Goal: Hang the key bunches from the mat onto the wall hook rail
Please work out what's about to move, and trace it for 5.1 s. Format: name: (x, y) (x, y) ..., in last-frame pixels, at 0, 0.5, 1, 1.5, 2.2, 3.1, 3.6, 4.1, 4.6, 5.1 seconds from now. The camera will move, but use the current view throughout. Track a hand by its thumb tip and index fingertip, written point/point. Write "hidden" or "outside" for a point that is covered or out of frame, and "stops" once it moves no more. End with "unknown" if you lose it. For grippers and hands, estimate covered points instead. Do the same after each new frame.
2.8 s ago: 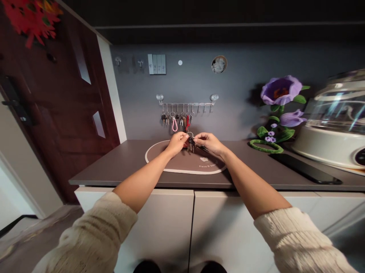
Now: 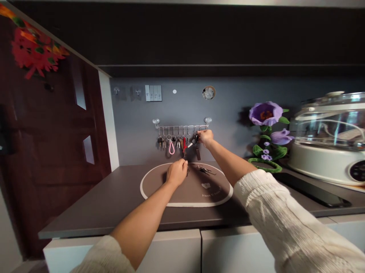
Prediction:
black and silver key bunch: (205, 171) (205, 171) (205, 171) (205, 171) (205, 171) (199, 172) (196, 173) (194, 173) (190, 171) (192, 168)
left hand: (187, 162)/(186, 168) (186, 162)/(185, 168) (186, 162)/(185, 168) (185, 161)/(185, 167) (188, 166)/(188, 168) (187, 169)/(189, 170) (188, 167)/(190, 168) (189, 166)/(190, 169) (186, 163)/(188, 165) (188, 162)/(189, 165)
right hand: (197, 132)/(197, 133) (198, 134)/(197, 135) (198, 136)/(197, 136) (200, 136)/(199, 137) (202, 161)/(201, 162) (197, 168)/(197, 169) (195, 165)/(195, 167) (193, 167)/(194, 167) (192, 169)/(193, 167) (194, 162)/(195, 163)

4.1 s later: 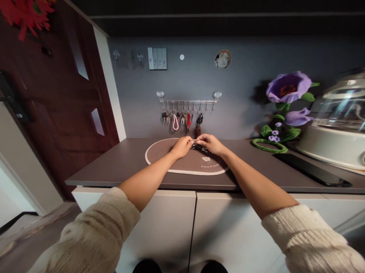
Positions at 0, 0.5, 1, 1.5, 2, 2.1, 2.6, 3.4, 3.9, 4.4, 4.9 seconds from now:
black and silver key bunch: (197, 146) (193, 145) (195, 142) (206, 134) (211, 117) (211, 116) (209, 118) (206, 121) stops
left hand: (192, 142)/(193, 145) (190, 138)/(192, 140) (192, 137)/(193, 140) (191, 139)/(191, 143) (187, 138)/(187, 142) (186, 138)/(186, 142) (185, 137)/(185, 141) (181, 136)/(182, 140) (181, 137)/(182, 140) (182, 140)/(183, 141) (184, 141)/(185, 142)
right hand: (196, 142)/(197, 142) (195, 144)/(196, 142) (198, 137)/(198, 138) (207, 126)/(208, 129) (213, 110)/(213, 111) (213, 109)/(212, 110) (210, 110)/(210, 112) (210, 116)/(210, 116) (196, 136)/(195, 138) (191, 145)/(192, 145) (191, 141)/(192, 143)

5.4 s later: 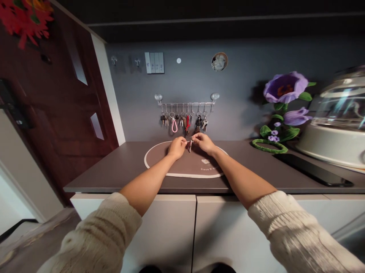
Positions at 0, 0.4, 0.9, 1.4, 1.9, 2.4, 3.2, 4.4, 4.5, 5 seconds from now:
key bunch with black fob and dark leather tag: (198, 123) (198, 123) (198, 123) (198, 123) (198, 123) (198, 123) (198, 123) (199, 121) (199, 120) (204, 118)
black and silver key bunch: (205, 123) (205, 123) (205, 123) (205, 123) (205, 123) (205, 123) (205, 123) (203, 119) (203, 119) (212, 111)
small key bunch with red tag: (190, 144) (197, 138) (207, 127) (215, 114) (214, 117) (212, 118) (212, 118) (209, 117) (208, 116) (217, 107)
key bunch with pink loop: (174, 124) (174, 124) (174, 124) (174, 124) (174, 124) (174, 124) (174, 124) (183, 124) (183, 124) (176, 118)
small silver key bunch: (167, 121) (167, 121) (167, 121) (167, 121) (167, 121) (167, 121) (167, 121) (172, 118) (172, 118) (172, 113)
left hand: (186, 143)/(187, 143) (190, 144)/(191, 145) (194, 146)/(195, 149) (194, 146)/(195, 149) (193, 145)/(194, 148) (191, 141)/(188, 130) (170, 163)/(156, 132) (181, 115)/(168, 115) (181, 115)/(168, 115) (176, 110)/(166, 110)
right hand: (191, 138)/(193, 139) (197, 132)/(198, 133) (209, 122)/(208, 122) (215, 108)/(218, 109) (214, 113)/(215, 113) (210, 121)/(210, 119) (196, 159)/(208, 131) (194, 118)/(212, 114) (195, 118)/(211, 114) (206, 108)/(216, 106)

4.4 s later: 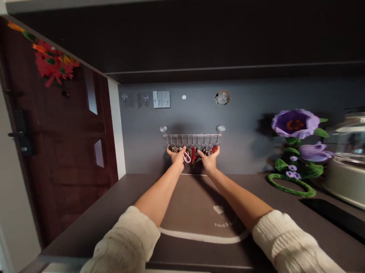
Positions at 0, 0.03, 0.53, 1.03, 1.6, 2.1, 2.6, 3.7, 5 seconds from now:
key bunch with black fob and dark leather tag: (204, 153) (204, 153) (210, 152) (215, 157) (207, 191) stops
black and silver key bunch: (209, 151) (209, 150) (217, 144) (213, 148) (216, 188) stops
small key bunch with red tag: (214, 149) (214, 149) (223, 141) (217, 138) (196, 186) (196, 186) (196, 186) hidden hidden
key bunch with pink loop: (187, 156) (187, 156) (180, 150) (175, 152) (174, 187) (181, 195) (182, 194) (175, 190) (175, 190)
key bunch with long red fob: (193, 155) (193, 155) (193, 155) (193, 155) (193, 155) (195, 153) (192, 151) (191, 187) (191, 187)
small silver key bunch: (176, 149) (176, 149) (176, 145) (176, 141) hidden hidden hidden hidden hidden
small bunch with black-headed key: (171, 149) (170, 148) (168, 144) (170, 140) (163, 194) stops
left hand: (185, 147)/(172, 145) (185, 147)/(172, 145) (180, 142)/(169, 142) (182, 141)/(175, 138) (179, 173)/(180, 175) (182, 202)/(187, 187) (182, 195)/(187, 188) (156, 174)/(153, 200) (167, 171)/(166, 175)
right hand: (199, 150)/(217, 145) (200, 150)/(217, 145) (211, 141)/(221, 139) (208, 144)/(213, 137) (199, 164)/(202, 160) (193, 151)/(194, 151) (189, 149)/(191, 149) (216, 173)/(221, 200) (179, 168)/(180, 171)

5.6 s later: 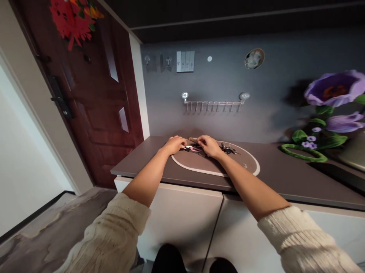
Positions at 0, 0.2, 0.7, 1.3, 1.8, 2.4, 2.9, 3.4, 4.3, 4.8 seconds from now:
small silver key bunch: hidden hidden (185, 143) (189, 141) (190, 137) (190, 136) (194, 139) (194, 140) (189, 117) (188, 116)
left hand: (184, 146)/(186, 147) (184, 146)/(186, 148) (183, 141)/(184, 144) (186, 136)/(187, 139) (188, 134)/(189, 136) (189, 133)/(189, 135) (191, 135)/(191, 136) (193, 135)/(194, 136) (179, 135)/(182, 137) (179, 135)/(181, 137)
right hand: (199, 142)/(197, 142) (198, 143)/(197, 143) (196, 144)/(195, 145) (194, 142)/(192, 143) (192, 143)/(192, 143) (192, 140)/(193, 141) (197, 135)/(196, 137) (196, 136)/(196, 137) (192, 111)/(191, 112) (191, 109)/(189, 111)

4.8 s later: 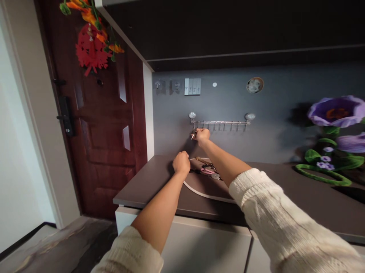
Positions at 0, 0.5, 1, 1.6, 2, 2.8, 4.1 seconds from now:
small bunch with black-headed key: (196, 171) (196, 171) (196, 171) (196, 171) (197, 166) (199, 165) (203, 138)
left hand: (187, 155)/(189, 157) (185, 155)/(188, 157) (189, 159)/(189, 159) (193, 169)/(194, 169) (195, 164)/(195, 165) (199, 158)/(199, 158) (191, 156)/(193, 158)
right hand: (197, 129)/(195, 130) (197, 131)/(195, 133) (203, 150)/(202, 150) (204, 166)/(202, 165) (204, 166)/(201, 165) (201, 160)/(200, 162) (204, 135)/(205, 136)

